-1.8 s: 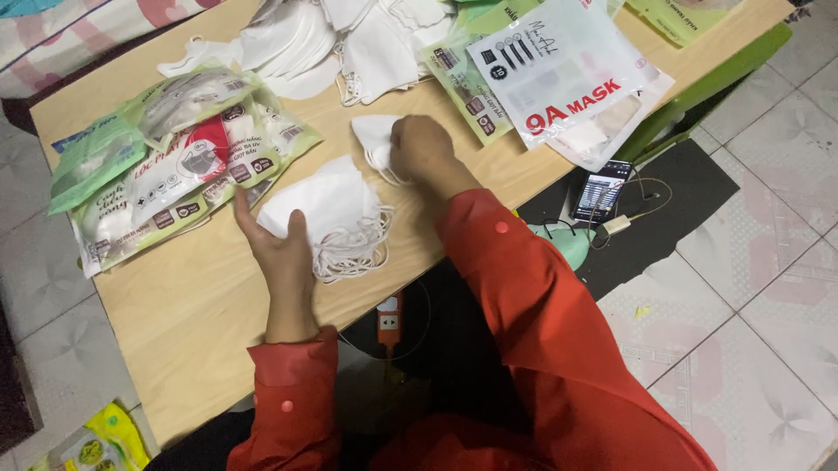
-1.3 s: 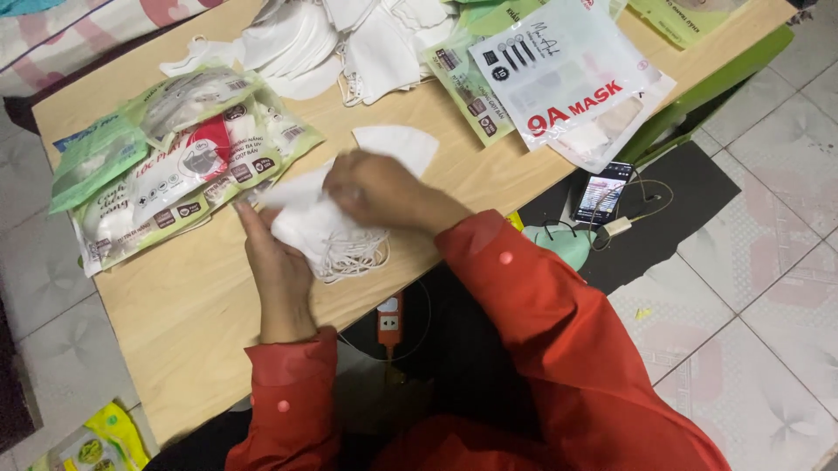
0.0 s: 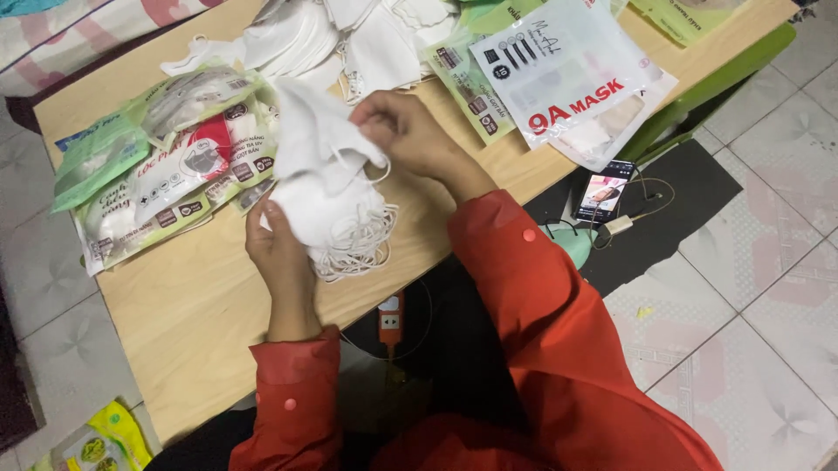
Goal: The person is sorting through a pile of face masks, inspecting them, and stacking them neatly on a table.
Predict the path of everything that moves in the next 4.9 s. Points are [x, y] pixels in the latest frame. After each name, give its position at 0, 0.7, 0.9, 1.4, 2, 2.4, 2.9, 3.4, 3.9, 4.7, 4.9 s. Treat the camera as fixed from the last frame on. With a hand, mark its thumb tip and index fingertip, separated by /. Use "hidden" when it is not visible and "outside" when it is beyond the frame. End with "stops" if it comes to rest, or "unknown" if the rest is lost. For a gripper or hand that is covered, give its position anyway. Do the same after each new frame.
stack of white face masks: [335, 222] [335, 222] [338, 237] [386, 171] [407, 146] stops
stack of white face masks: [318, 135] [277, 203] [222, 211] [233, 212] [300, 218] [320, 220] [312, 218] [328, 217] stops
white face mask: hidden hidden hidden hidden [397, 127] [376, 132] [299, 198] [328, 212] hidden hidden hidden
white face mask: hidden hidden hidden hidden hidden hidden hidden [394, 128] [314, 188] [323, 208] hidden
white face mask: hidden hidden hidden hidden hidden hidden hidden hidden hidden [395, 129] [364, 135]
left hand: [270, 207]/[274, 194] [272, 196]/[258, 200] [200, 218]/[209, 202] [201, 210]/[216, 197] [301, 217]/[211, 188] [309, 215]/[270, 195] [310, 208]/[287, 191] [319, 225]/[310, 198] [282, 200]/[302, 193] [305, 217]/[308, 199] [301, 206]/[308, 199]
right hand: [360, 126]/[352, 117] [320, 199]/[316, 199] [303, 226]/[299, 191] [364, 220]/[335, 186] [415, 140]/[417, 120] [405, 119]/[401, 118] [329, 203]/[325, 202] [416, 143]/[412, 130] [351, 168]/[341, 168] [414, 145]/[407, 136] [369, 148]/[367, 134]

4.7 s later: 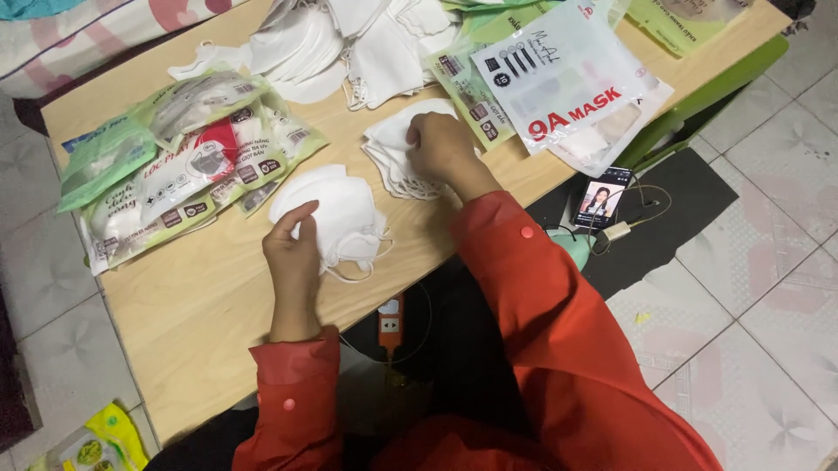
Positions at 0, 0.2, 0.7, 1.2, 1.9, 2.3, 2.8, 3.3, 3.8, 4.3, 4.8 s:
white face mask: [399, 133] [369, 138] [332, 207] hidden hidden hidden hidden hidden hidden hidden hidden
white face mask: hidden hidden hidden hidden hidden [398, 135] [331, 204] [336, 204] hidden hidden hidden
white face mask: hidden hidden hidden hidden hidden hidden hidden hidden [391, 127] [319, 208] [332, 209]
left hand: [310, 218]/[313, 201] [306, 207]/[313, 200] [307, 216]/[299, 200] [305, 209]/[308, 200] [311, 222]/[304, 193] [314, 223]/[317, 206] [307, 213]/[310, 208] [305, 210]/[305, 199] [310, 222]/[265, 188] [302, 213]/[309, 208] [308, 223]/[284, 197]
right hand: [417, 149]/[411, 140] [374, 151]/[372, 138] [383, 163]/[381, 143] [383, 147]/[381, 139] [398, 166]/[397, 145] [405, 151]/[398, 147] [353, 176]/[348, 171] [408, 158]/[408, 147] [399, 148]/[396, 137] [330, 226]/[329, 218] [399, 168]/[397, 156]

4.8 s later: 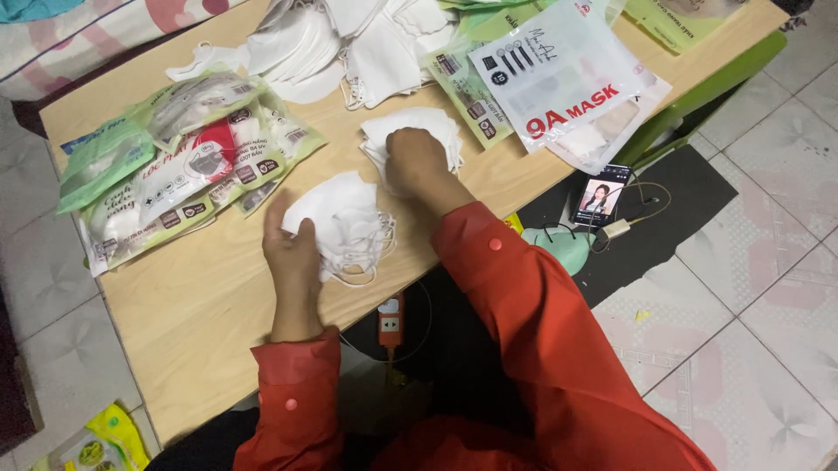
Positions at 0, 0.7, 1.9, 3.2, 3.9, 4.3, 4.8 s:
white face mask: hidden hidden hidden [401, 133] [325, 146] [307, 196] [325, 204]
left hand: [305, 223]/[282, 198] [306, 213]/[308, 206] [305, 217]/[257, 197] [309, 211]/[304, 200] [297, 213]/[290, 197] [293, 206]/[290, 195] [306, 213]/[292, 199]
right hand: [396, 168]/[394, 156] [351, 179]/[347, 176] [339, 200]/[331, 198] [390, 179]/[390, 147] [346, 165]/[338, 150] [315, 230]/[308, 218] [402, 150]/[416, 122]

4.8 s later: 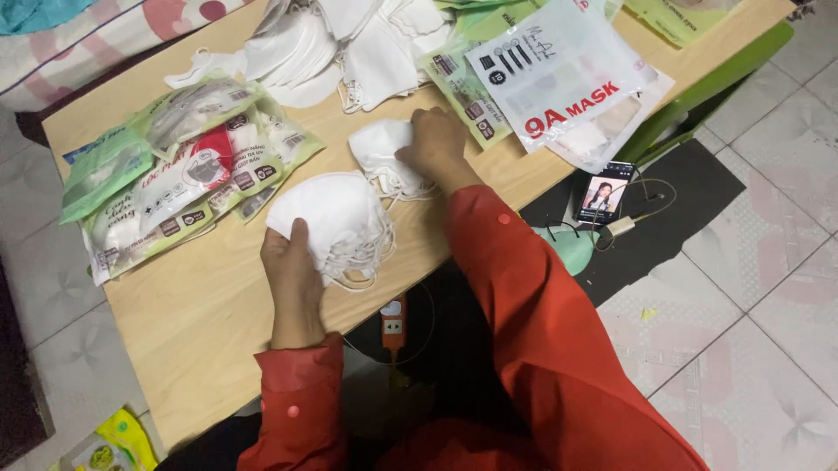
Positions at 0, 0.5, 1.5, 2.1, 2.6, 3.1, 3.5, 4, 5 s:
stack of white face masks: [331, 225] [344, 232] [340, 227] [341, 227] [351, 241] [345, 226] [346, 231] stops
white face mask: [385, 144] [331, 154] [332, 211] hidden hidden hidden hidden hidden hidden
white face mask: hidden hidden [391, 143] [382, 106] [330, 206] [339, 213] hidden hidden hidden
white face mask: hidden hidden hidden hidden [411, 142] [397, 164] [335, 216] [345, 213] hidden
white face mask: hidden hidden hidden hidden hidden hidden hidden [397, 145] [322, 229]
left hand: [305, 220]/[292, 206] [278, 209]/[300, 204] [297, 216]/[296, 205] [307, 220]/[314, 214] [254, 210]/[303, 195] [305, 213]/[309, 219] [239, 220]/[285, 198] [318, 223]/[316, 208] [306, 210]/[307, 207]
right hand: [401, 153]/[415, 124] [361, 128]/[357, 117] [405, 151]/[412, 131] [400, 100]/[401, 80] [341, 180]/[348, 177] [378, 132]/[379, 119] [329, 170]/[328, 160] [407, 156]/[428, 123] [320, 219]/[324, 197]

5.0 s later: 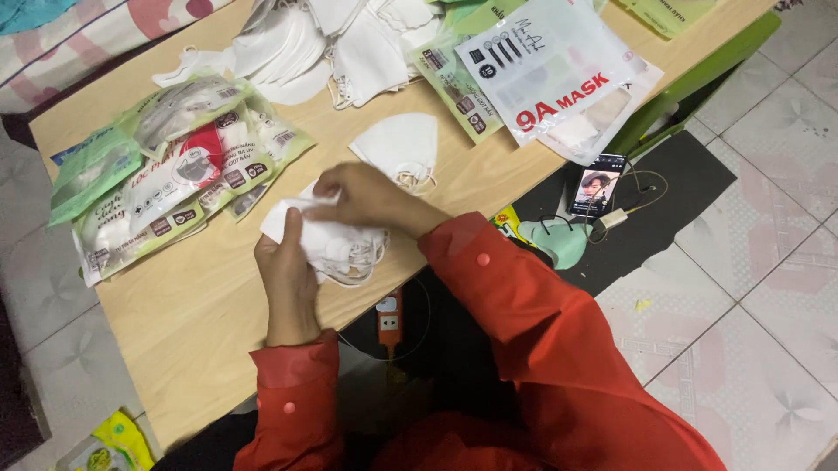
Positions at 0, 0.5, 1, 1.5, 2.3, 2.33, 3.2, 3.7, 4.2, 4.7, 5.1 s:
stack of white face masks: [334, 235] [330, 222] [328, 223] [322, 228] [329, 222] [329, 222] [329, 222] [329, 222] [334, 218] [393, 130] [381, 132]
small bunch of white face masks: hidden hidden hidden hidden hidden hidden [391, 143] [295, 155] [202, 234] [299, 226] [315, 226]
white face mask: [312, 228] [322, 209] hidden hidden hidden hidden hidden hidden hidden hidden hidden
white face mask: [397, 144] [384, 141] [358, 104] [302, 206] [327, 205] [327, 205] hidden hidden hidden hidden hidden
white face mask: hidden hidden hidden [395, 144] [368, 132] [363, 129] [315, 205] hidden hidden hidden hidden
left hand: [295, 209]/[296, 205] [311, 211]/[294, 206] [290, 212]/[288, 205] [294, 211]/[288, 202] [297, 214]/[297, 202] [297, 214]/[296, 202] [285, 208]/[278, 203] [255, 223]/[270, 209] [193, 240]/[203, 221] [273, 223]/[275, 208] [297, 218]/[237, 193]
right hand: [310, 218]/[313, 196] [396, 161]/[395, 146] [372, 127]/[365, 116] [328, 212]/[319, 209] [390, 142]/[388, 136] [386, 142]/[384, 136] [405, 163]/[397, 145] [328, 170]/[321, 154] [323, 287]/[291, 245] [387, 171]/[360, 147] [395, 135]/[396, 117]

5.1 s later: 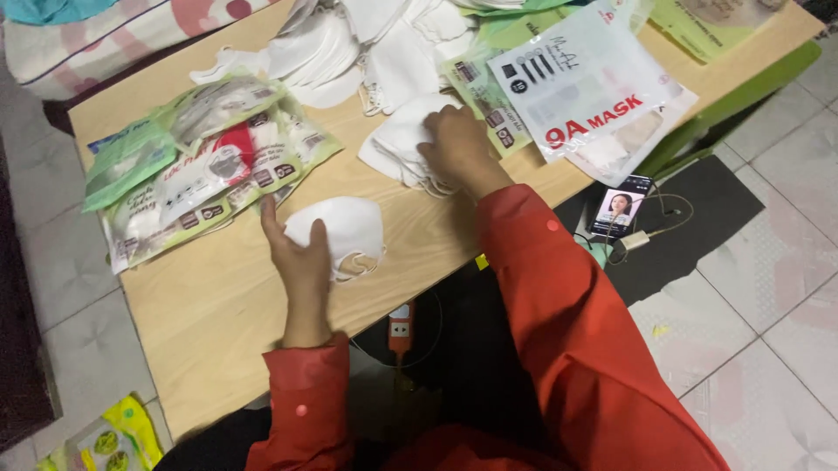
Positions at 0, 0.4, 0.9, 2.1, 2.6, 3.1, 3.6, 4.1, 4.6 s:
small bunch of white face masks: [338, 233] [347, 239] [339, 241] [335, 239] [353, 240] [353, 240] [353, 240] [353, 240] [347, 247]
white face mask: hidden [411, 124] [328, 228] hidden hidden hidden hidden hidden hidden
white face mask: hidden hidden hidden hidden [418, 131] [355, 167] [349, 226] [349, 226] hidden
white face mask: hidden hidden hidden hidden hidden hidden hidden [416, 135] [332, 224]
left hand: [321, 223]/[266, 196] [319, 230]/[322, 208] [276, 212]/[294, 193] [307, 223]/[312, 217] [317, 231]/[318, 208] [304, 213]/[320, 209] [318, 226]/[290, 197] [318, 227]/[320, 210] [320, 217]/[326, 218]
right hand: [422, 147]/[424, 128] [430, 134]/[427, 133] [350, 218]/[354, 214] [343, 241]/[338, 237] [438, 154]/[431, 144] [370, 181]/[370, 172] [422, 173]/[418, 154] [423, 143]/[427, 142] [325, 250]/[330, 245]

